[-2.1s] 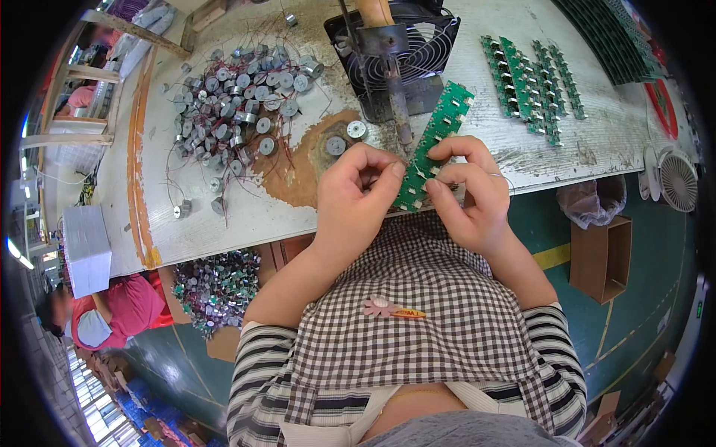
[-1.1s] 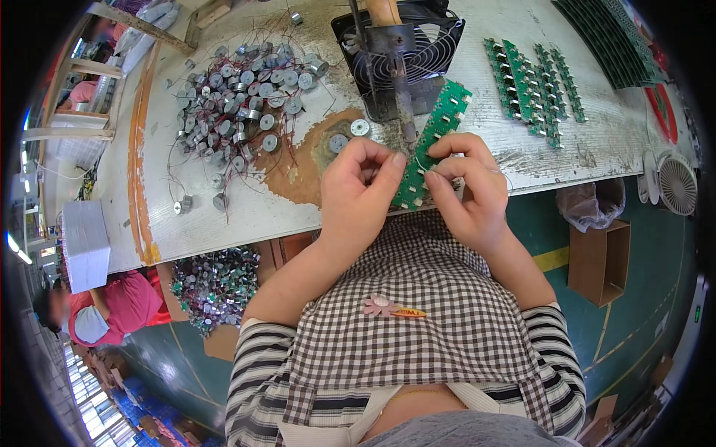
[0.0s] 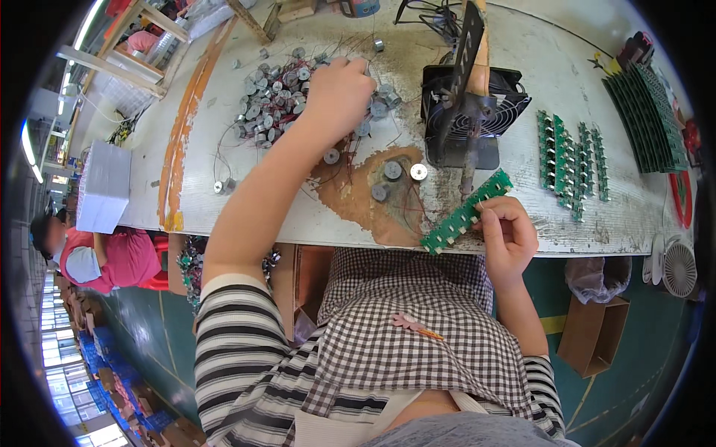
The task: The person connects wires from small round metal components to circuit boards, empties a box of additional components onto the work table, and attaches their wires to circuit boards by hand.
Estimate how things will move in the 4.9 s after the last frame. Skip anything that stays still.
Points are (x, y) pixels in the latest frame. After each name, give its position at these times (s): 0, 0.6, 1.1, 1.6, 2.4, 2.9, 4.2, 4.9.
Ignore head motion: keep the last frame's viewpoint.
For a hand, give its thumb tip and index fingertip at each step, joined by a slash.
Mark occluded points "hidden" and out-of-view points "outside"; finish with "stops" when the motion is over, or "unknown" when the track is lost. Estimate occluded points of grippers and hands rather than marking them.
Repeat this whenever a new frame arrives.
round metal component with wires: hidden hidden (350, 208) (380, 213) (422, 221) (423, 214) (420, 172) (420, 172)
round metal component with wires: hidden hidden hidden hidden hidden hidden (377, 46) (402, 244)
left hand: (357, 88)/(360, 81) (361, 83)/(353, 79) (357, 140)/(359, 143) (439, 211)/(435, 209) (449, 214)/(443, 212) (449, 206)/(444, 203) (370, 46)/(373, 50) (432, 209)/(431, 208)
right hand: (486, 213)/(488, 214) (485, 210)/(487, 213) (478, 212)/(483, 215) (472, 225)/(480, 225) (470, 225)/(478, 224) (471, 220)/(478, 218) (488, 206)/(492, 207) (476, 220)/(483, 222)

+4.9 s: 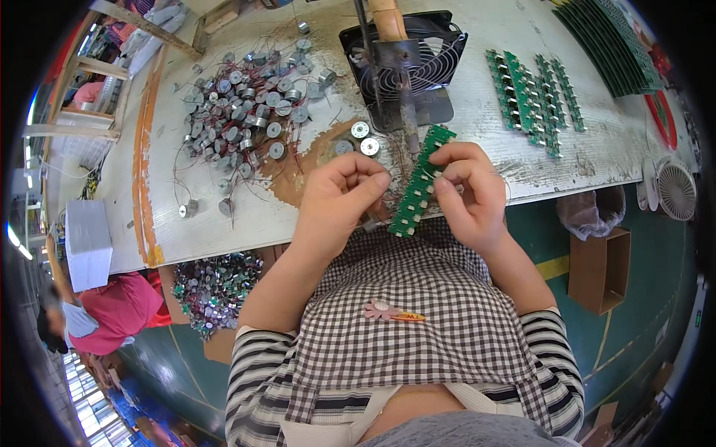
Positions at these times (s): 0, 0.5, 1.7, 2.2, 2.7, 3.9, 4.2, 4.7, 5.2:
green circuit board strip: (422, 181) (419, 180) (419, 183) (422, 196) (419, 194) (408, 197) (403, 202) (407, 200) (409, 195)
round metal component with wires: (368, 221) (378, 182) (378, 179) (392, 184) (370, 160) (370, 160) hidden hidden hidden
round metal component with wires: hidden hidden hidden hidden hidden (335, 220) (345, 210) (360, 194) (375, 177)
left hand: (387, 178)/(387, 177) (405, 171)/(399, 170) (403, 165)/(397, 166) (410, 174)/(403, 173) (333, 75)/(317, 68) (351, 170)/(359, 177) (391, 177)/(389, 176) (400, 181)/(394, 186) (407, 169)/(401, 169)
right hand: (438, 179)/(446, 179) (434, 181)/(439, 175) (430, 177)/(437, 175) (446, 169)/(455, 168) (451, 158)/(453, 162) (426, 175)/(434, 174) (428, 185)/(436, 183) (430, 187)/(435, 185) (428, 178)/(435, 176)

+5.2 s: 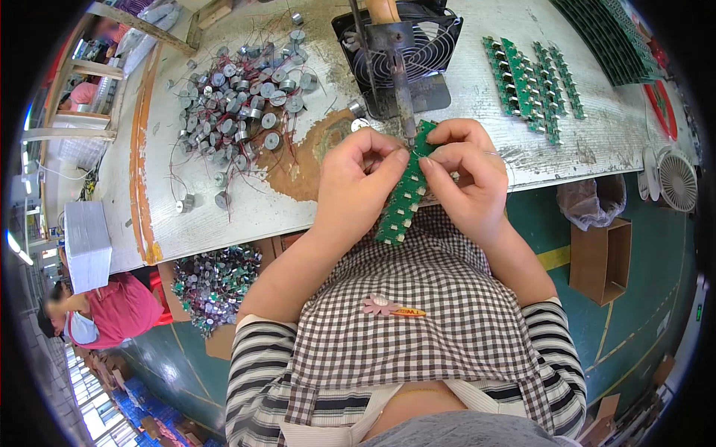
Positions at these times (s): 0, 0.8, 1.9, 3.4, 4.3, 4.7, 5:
green circuit board strip: (407, 182) (407, 188) (415, 190) (397, 200) (399, 201) (395, 202) (393, 204)
left hand: (405, 156)/(399, 156) (409, 163)/(400, 160) (280, 39)/(281, 34) (399, 157)/(395, 158) (406, 162)/(401, 162) (402, 162)/(395, 159) (400, 167)/(392, 154)
right hand: (427, 164)/(433, 162) (429, 164)/(434, 161) (440, 158)/(447, 161) (426, 175)/(433, 172) (429, 171)/(437, 167) (422, 167)/(430, 165) (421, 175)/(429, 171)

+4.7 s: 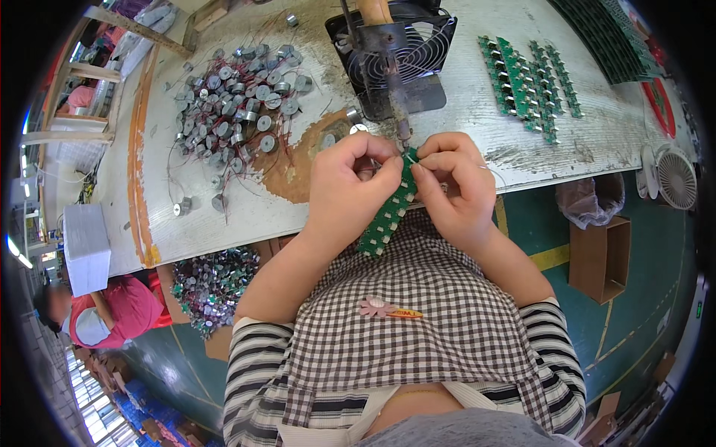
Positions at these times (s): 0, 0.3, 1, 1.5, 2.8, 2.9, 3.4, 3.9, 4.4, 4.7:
green circuit board strip: (390, 203) (389, 205) (302, 192) (279, 211) (279, 183) (278, 185) (277, 171) (275, 217) (172, 297) hidden
thin solder wire: (420, 165) (421, 172) (389, 265) hidden hidden hidden hidden hidden hidden (358, 239)
left hand: (397, 163)/(390, 161) (395, 168)/(387, 156) (254, 183)/(262, 176) (254, 178)/(263, 187) (278, 192)/(291, 185) (271, 191)/(286, 181) (276, 189)/(293, 185) (279, 236)/(283, 232) (172, 293)/(175, 292) (326, 254)/(329, 240)
right hand: (417, 169)/(425, 166) (416, 176)/(424, 172) (392, 218)/(385, 202) (283, 217)/(278, 204) (311, 191)/(308, 181) (310, 200)/(306, 190) (327, 191)/(324, 178) (324, 211)/(325, 198) (344, 217)/(333, 204) (359, 230)/(336, 211)

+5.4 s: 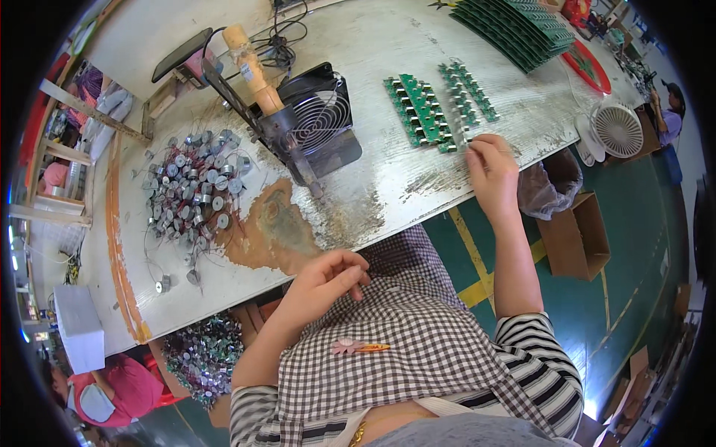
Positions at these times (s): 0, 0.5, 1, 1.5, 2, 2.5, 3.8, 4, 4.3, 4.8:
green circuit board strip: (458, 107) (383, 198) (352, 224) (375, 185) (379, 171) (366, 169) (364, 157) (365, 168) (364, 167) (357, 164)
thin solder wire: (369, 279) (413, 269) (378, 251) (383, 211) (389, 202) (366, 222) (362, 216) (364, 220) (364, 217) (358, 215)
round metal component with wires: hidden hidden hidden hidden (249, 230) (321, 281) (326, 268) (327, 274) hidden hidden
left hand: (359, 269)/(365, 267) (386, 225)/(397, 237) (355, 246)/(359, 262) (237, 194)/(232, 196) (217, 213)/(198, 192) (314, 233)/(325, 234) (332, 215)/(329, 216) stops
right hand: (471, 153)/(474, 148) (408, 250)/(417, 247) (381, 253)/(379, 254) (379, 212)/(385, 207) (390, 204)/(392, 204) (363, 224)/(369, 218) (363, 213)/(369, 211) (365, 220)/(373, 218) (364, 218)/(370, 215) (358, 216)/(364, 212)

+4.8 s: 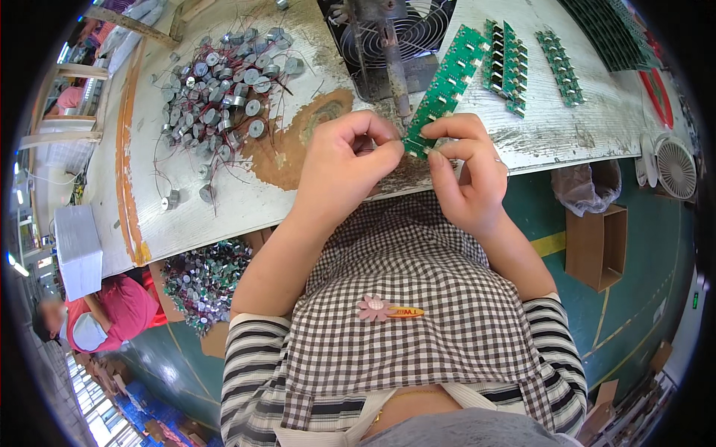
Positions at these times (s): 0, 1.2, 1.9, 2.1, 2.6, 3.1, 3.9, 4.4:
green circuit board strip: (445, 92) (456, 120) (447, 118) (447, 116) (434, 106) (440, 104) (440, 108) (435, 100)
thin solder wire: (432, 151) (454, 148) (437, 148) (432, 148) (420, 148) (430, 144) (430, 151) (430, 140)
round metal component with wires: hidden hidden (219, 123) (243, 136) hidden hidden hidden hidden
left hand: (398, 146)/(392, 148) (355, 134)/(343, 110) (197, 72)/(202, 68) (229, 91)/(236, 89) (360, 146)/(365, 149) (390, 144)/(390, 152) (396, 150)/(397, 157) (392, 132)/(391, 143)
right hand: (430, 152)/(442, 149) (456, 152)/(460, 151) (451, 146)/(455, 147) (448, 146)/(455, 148) (424, 148)/(431, 147) (432, 145)/(442, 144) (430, 155)/(442, 152) (429, 141)/(440, 140)

